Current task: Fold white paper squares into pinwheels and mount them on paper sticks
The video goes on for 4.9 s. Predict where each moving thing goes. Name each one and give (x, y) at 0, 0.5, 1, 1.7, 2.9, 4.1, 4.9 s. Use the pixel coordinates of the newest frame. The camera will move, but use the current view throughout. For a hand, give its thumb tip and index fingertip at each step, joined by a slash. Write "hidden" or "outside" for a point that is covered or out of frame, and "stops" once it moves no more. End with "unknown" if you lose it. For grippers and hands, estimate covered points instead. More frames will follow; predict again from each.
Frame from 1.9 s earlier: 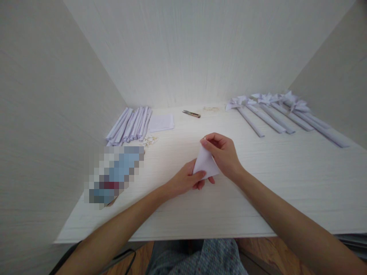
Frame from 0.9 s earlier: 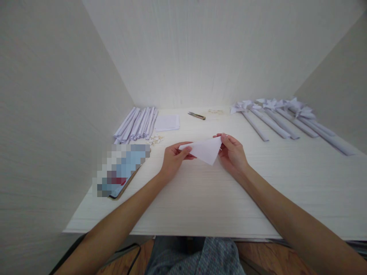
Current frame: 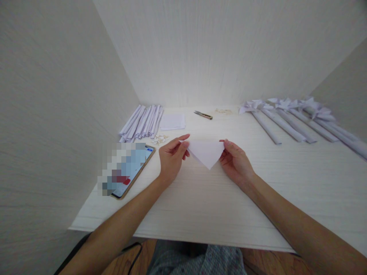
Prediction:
left hand: (188, 141)/(189, 135) (185, 140)/(193, 138) (182, 139)/(190, 139) (180, 136)/(187, 138) (181, 140)/(185, 139) (189, 140)/(196, 140) (187, 139)/(199, 141)
right hand: (224, 140)/(223, 142) (224, 140)/(222, 143) (224, 140)/(222, 142) (226, 138)/(224, 145) (222, 139)/(221, 146) (224, 138)/(224, 144) (224, 137)/(215, 141)

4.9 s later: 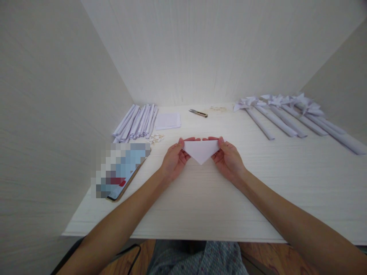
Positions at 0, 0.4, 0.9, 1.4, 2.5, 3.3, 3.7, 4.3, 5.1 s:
white paper square: (201, 150) (200, 152) (202, 151) (209, 160) (201, 160) (198, 154) (197, 152) (198, 153) (206, 167)
left hand: (182, 138)/(194, 139) (184, 139)/(192, 143) (187, 139)/(189, 144) (201, 157)/(197, 163) (197, 150)/(191, 161) (192, 145)/(187, 157) (192, 145)/(187, 158) (193, 145)/(192, 155) (205, 156)/(202, 165)
right hand: (219, 134)/(210, 139) (218, 134)/(210, 142) (219, 134)/(211, 140) (216, 137)/(209, 144) (201, 151)/(202, 158) (197, 154)/(201, 166) (197, 154)/(201, 166) (196, 154)/(200, 167) (210, 141)/(203, 154)

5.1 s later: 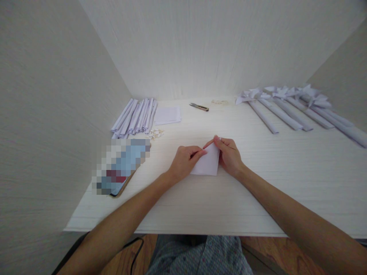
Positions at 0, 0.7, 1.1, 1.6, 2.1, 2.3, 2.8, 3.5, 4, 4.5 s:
white paper square: (208, 162) (204, 161) (209, 158) (210, 153) (211, 151) (211, 151) (213, 151) (208, 161) (221, 148) (207, 164)
left hand: (207, 150)/(204, 160) (203, 149)/(201, 158) (203, 149)/(197, 158) (198, 149)/(192, 158) (198, 150)/(187, 158) (198, 149)/(185, 158) (198, 158)/(188, 163) (206, 150)/(197, 158) (203, 152)/(190, 161) (210, 156)/(195, 162)
right hand: (213, 135)/(204, 149) (200, 151)/(203, 153) (208, 141)/(212, 150) (213, 137)/(215, 142) (215, 135)/(217, 140) (215, 135)/(217, 140) (215, 135)/(220, 142) (208, 142)/(214, 152) (225, 126)/(229, 135) (200, 149)/(208, 156)

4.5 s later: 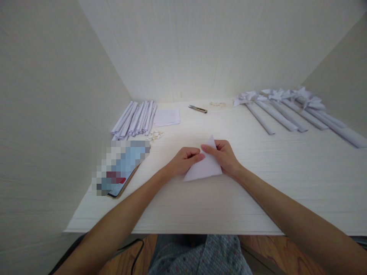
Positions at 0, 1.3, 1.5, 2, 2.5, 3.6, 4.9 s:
white paper square: (206, 165) (202, 142) (203, 141) (196, 141) (204, 150) (207, 138) (208, 137)
left hand: (208, 157)/(194, 163) (208, 158)/(199, 132) (207, 155)/(201, 134) (191, 139)/(194, 143) (200, 147)/(199, 148) (192, 140)/(180, 148) (190, 137)/(183, 147)
right hand: (199, 150)/(207, 157) (206, 142)/(212, 150) (210, 136)/(211, 148) (206, 146)/(216, 152) (206, 143)/(204, 142) (221, 130)/(221, 133) (217, 131)/(216, 131)

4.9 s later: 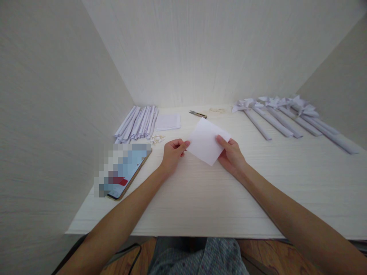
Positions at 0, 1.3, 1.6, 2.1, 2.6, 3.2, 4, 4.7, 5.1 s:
white paper square: (207, 141) (206, 151) (203, 150) (203, 151) (203, 151) (205, 159) (208, 163) (210, 156) (208, 157)
left hand: (190, 141)/(183, 150) (191, 155)/(206, 140) (190, 156)/(201, 138) (193, 155)/(201, 138) (207, 153)/(198, 142) (209, 158)/(203, 162) (212, 162)/(203, 166) (218, 154)/(210, 159) (216, 155)/(209, 159)
right hand: (216, 135)/(215, 135) (204, 144)/(204, 144) (201, 147)/(200, 145) (203, 144)/(202, 145) (204, 147)/(203, 148) (207, 146)/(205, 143) (213, 146)/(215, 145) (219, 136)/(218, 135) (219, 137)/(217, 137)

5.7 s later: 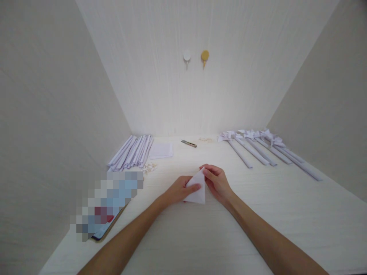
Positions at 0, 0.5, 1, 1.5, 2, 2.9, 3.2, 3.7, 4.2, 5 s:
white paper square: (197, 189) (197, 189) (197, 189) (199, 190) (198, 189) (199, 191) (203, 182) (200, 172) (194, 172) (192, 172)
left hand: (203, 186)/(196, 190) (203, 186)/(196, 191) (202, 186)/(197, 191) (204, 187)/(196, 193) (203, 185)/(197, 192) (204, 187)/(199, 193) (201, 186)/(200, 181) (186, 168)/(186, 161) (178, 163)/(181, 160) (175, 161)/(179, 161)
right hand: (202, 172)/(203, 169) (203, 171)/(204, 170) (203, 170)/(205, 171) (204, 168)/(208, 173) (202, 168)/(204, 170) (202, 168)/(198, 175) (210, 162)/(204, 167) (215, 160)/(210, 162) (210, 162)/(205, 163) (208, 163)/(204, 163)

